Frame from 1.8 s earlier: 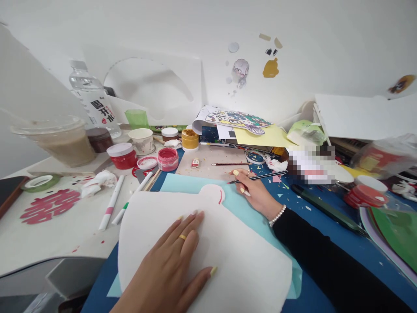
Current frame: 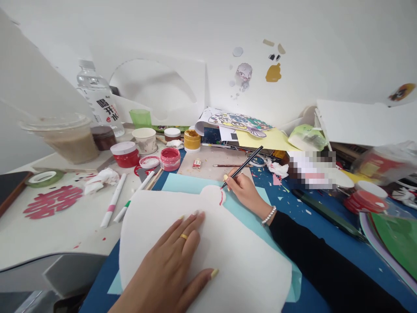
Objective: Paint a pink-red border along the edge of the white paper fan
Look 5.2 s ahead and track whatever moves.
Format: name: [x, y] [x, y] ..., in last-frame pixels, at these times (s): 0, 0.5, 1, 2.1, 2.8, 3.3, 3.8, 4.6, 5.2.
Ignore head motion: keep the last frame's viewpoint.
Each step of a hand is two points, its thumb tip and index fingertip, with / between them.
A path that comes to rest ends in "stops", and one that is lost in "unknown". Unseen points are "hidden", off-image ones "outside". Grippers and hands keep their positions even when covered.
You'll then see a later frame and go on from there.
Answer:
thin black paintbrush: [242, 167] [241, 167] [241, 168] [241, 168] [247, 165] [250, 166] [249, 166] [253, 170] [260, 189]
right hand: [227, 176]/[230, 187] [226, 178]/[229, 187] [226, 178]/[229, 188] [226, 179]/[231, 188] [232, 175]/[234, 183] [235, 172]/[237, 182] [234, 174]/[236, 182] [236, 181]/[233, 185] [241, 192]/[234, 190]

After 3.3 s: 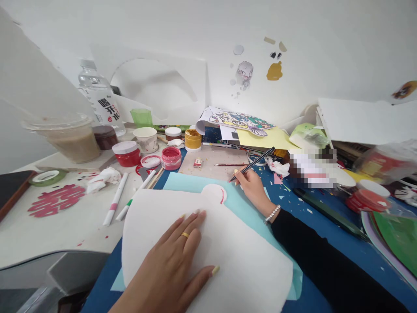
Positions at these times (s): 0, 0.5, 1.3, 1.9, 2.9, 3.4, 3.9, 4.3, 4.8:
thin black paintbrush: [251, 165] [249, 165] [253, 169] [260, 188] [267, 178] [269, 172] [269, 173] [272, 175] [258, 181]
open jar of pink-red paint: [171, 157] [171, 157] [171, 157] [171, 157] [171, 157] [171, 157] [170, 156] [172, 156] [202, 161]
left hand: [212, 270]/[210, 228] [210, 271]/[210, 229] [212, 270]/[210, 226] [212, 268]/[213, 225] [206, 256]/[213, 215] [150, 199]/[151, 177] [175, 166]/[162, 138] [178, 161]/[163, 135] [201, 165]/[203, 142]
right hand: [236, 171]/[237, 181] [234, 173]/[236, 181] [237, 180]/[233, 184] [241, 191]/[234, 189] [250, 181]/[245, 184] [256, 167]/[246, 166] [257, 169]/[252, 167] [253, 169]/[253, 169] [248, 181]/[243, 176]

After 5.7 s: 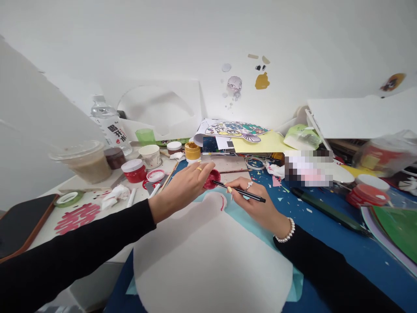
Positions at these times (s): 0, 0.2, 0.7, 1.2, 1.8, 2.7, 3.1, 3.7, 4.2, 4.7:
thin black paintbrush: [238, 190] [238, 191] [239, 191] [247, 177] [242, 183] [247, 175] [247, 176] [247, 178] [244, 180] [239, 179]
open jar of pink-red paint: [212, 178] [213, 179] [213, 179] [208, 178] [211, 180] [191, 165] [186, 166] [191, 170] stops
left hand: [204, 182]/[212, 169] [206, 182]/[213, 171] [208, 183]/[212, 172] [203, 181]/[207, 168] [206, 182]/[210, 172] [199, 170]/[189, 156] [194, 169]/[180, 154] [183, 188]/[182, 170] [199, 261]/[215, 227] [202, 263]/[215, 230]
right hand: [232, 191]/[225, 191] [232, 191]/[225, 190] [232, 191]/[225, 191] [242, 175]/[239, 179] [237, 179]/[232, 182] [248, 171]/[240, 172] [247, 172]/[240, 173] [238, 178]/[239, 177] [231, 180]/[231, 180] [228, 180]/[231, 187]

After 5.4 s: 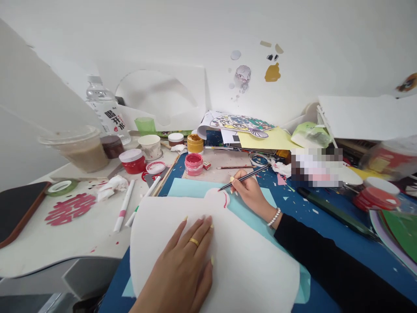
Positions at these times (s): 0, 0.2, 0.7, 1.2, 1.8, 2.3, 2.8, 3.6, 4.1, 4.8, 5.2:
right hand: [232, 179]/[235, 186] [232, 179]/[236, 187] [233, 179]/[236, 186] [235, 179]/[238, 185] [236, 179]/[240, 185] [236, 176]/[234, 177] [236, 178]/[235, 188] [234, 177]/[232, 189] [234, 176]/[232, 188] [237, 177]/[233, 184] [237, 177]/[235, 185]

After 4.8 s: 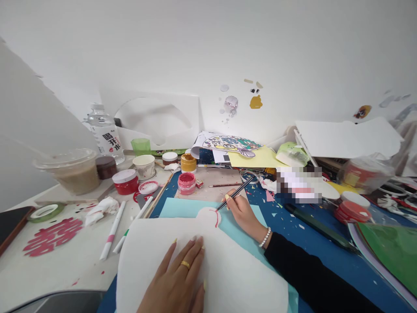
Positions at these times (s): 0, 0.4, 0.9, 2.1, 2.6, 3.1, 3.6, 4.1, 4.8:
thin black paintbrush: [235, 194] [235, 193] [235, 192] [231, 195] stops
right hand: [228, 196]/[225, 203] [228, 196]/[226, 204] [227, 196]/[225, 203] [223, 198]/[221, 211] [219, 199]/[215, 210] [218, 201]/[214, 212] [218, 200]/[214, 209] stops

